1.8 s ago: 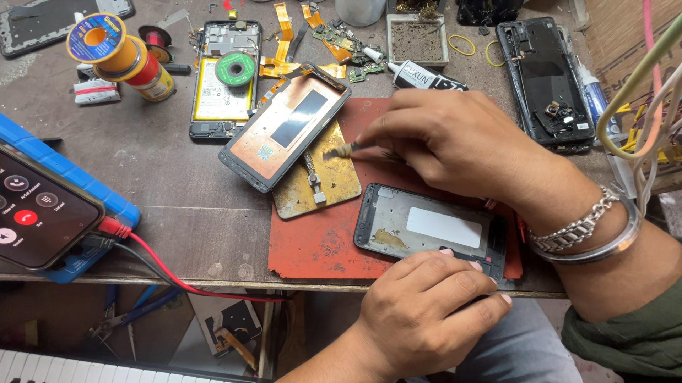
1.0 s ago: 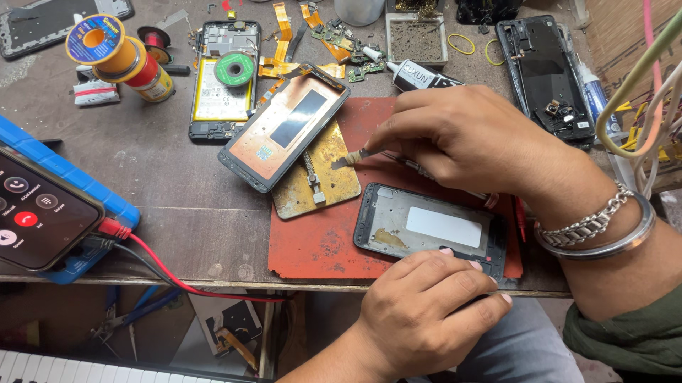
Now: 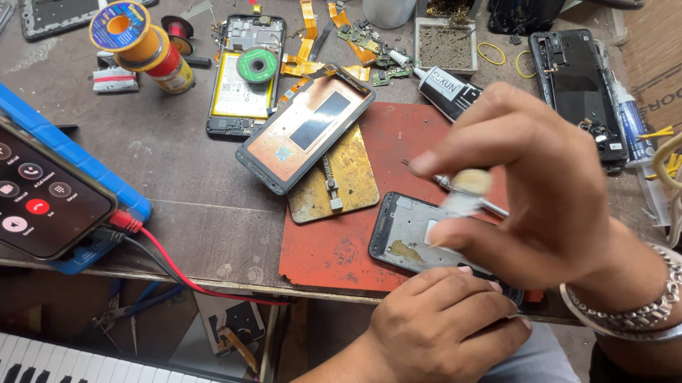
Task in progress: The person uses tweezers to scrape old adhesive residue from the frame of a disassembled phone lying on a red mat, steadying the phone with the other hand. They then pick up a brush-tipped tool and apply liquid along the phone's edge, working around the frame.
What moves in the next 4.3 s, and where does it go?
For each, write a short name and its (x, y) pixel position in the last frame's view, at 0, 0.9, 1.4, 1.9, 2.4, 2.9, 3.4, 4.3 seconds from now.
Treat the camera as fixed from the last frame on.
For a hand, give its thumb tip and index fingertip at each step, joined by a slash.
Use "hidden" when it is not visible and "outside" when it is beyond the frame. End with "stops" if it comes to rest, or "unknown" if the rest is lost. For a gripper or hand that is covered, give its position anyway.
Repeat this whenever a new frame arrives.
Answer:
small blade scraper with taped neck: (470, 187) hidden hidden (462, 107) (406, 151) (390, 145) (384, 149) (385, 154)
left hand: (502, 329)/(523, 324) (506, 326)/(517, 313) (509, 321)/(520, 310) (512, 338)/(526, 329) (501, 328)/(513, 321) stops
right hand: (439, 227)/(446, 162) (605, 294)/(554, 249) (558, 290)/(525, 260) (463, 135)/(444, 118) (419, 170)/(401, 143) (411, 158)/(394, 140) (411, 161)/(387, 146) (415, 162)/(387, 149)

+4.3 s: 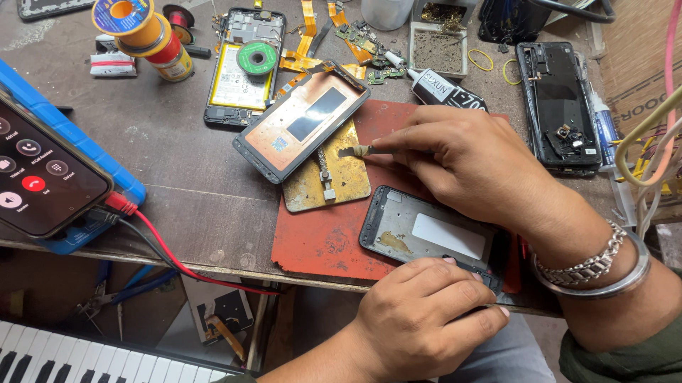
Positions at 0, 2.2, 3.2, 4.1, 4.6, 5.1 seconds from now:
small blade scraper with taped neck: (377, 151) hidden (372, 124) (373, 126) (375, 132) (375, 133)
left hand: (488, 319)/(498, 313) (376, 190)/(390, 186) (353, 205)/(368, 202) (352, 216)/(360, 206) (343, 214)/(348, 202) (337, 209)/(343, 197)
right hand: (406, 160)/(379, 146) (358, 129)/(340, 121) (372, 140)/(360, 124) (384, 138)/(377, 124) (383, 144)/(380, 130) (380, 145)/(377, 131)

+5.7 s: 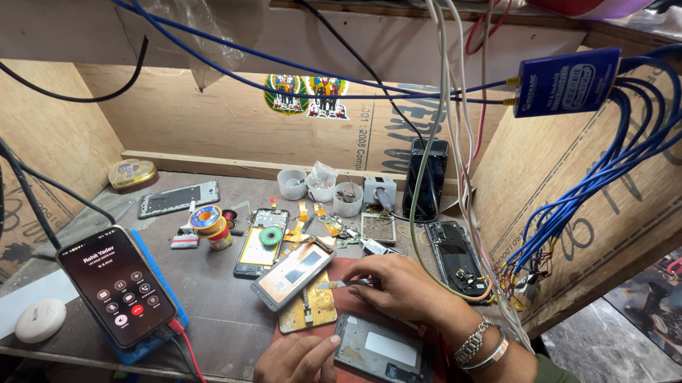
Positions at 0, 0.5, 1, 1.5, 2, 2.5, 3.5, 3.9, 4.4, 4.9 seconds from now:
left hand: (330, 346)/(335, 334) (336, 346)/(328, 351) (339, 342)/(332, 346) (338, 341)/(330, 348) stops
right hand: (353, 292)/(351, 281) (366, 293)/(360, 281) (358, 294)/(347, 282) (358, 297)/(352, 285) (351, 303)/(346, 291) (355, 298)/(351, 286) (363, 297)/(354, 288) (364, 297)/(355, 290) (369, 290)/(360, 284) (365, 288)/(360, 284)

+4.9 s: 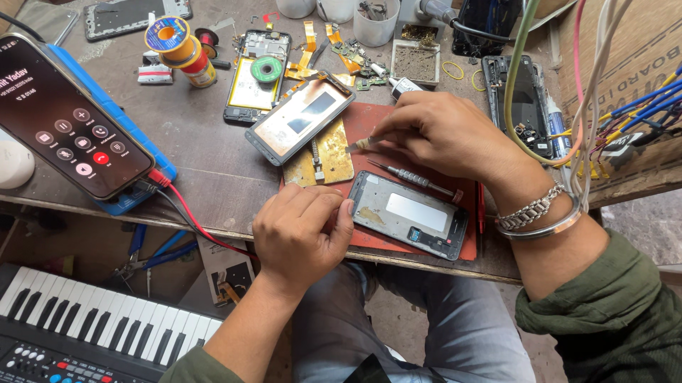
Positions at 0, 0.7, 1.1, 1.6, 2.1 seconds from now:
small blade scraper with taped neck: (373, 141) (372, 146) (371, 149) (369, 159) (372, 123)
right hand: (387, 143)/(381, 138) (388, 148)/(378, 143) (386, 146)/(379, 140) (383, 158)/(373, 152) (392, 127)/(381, 116)

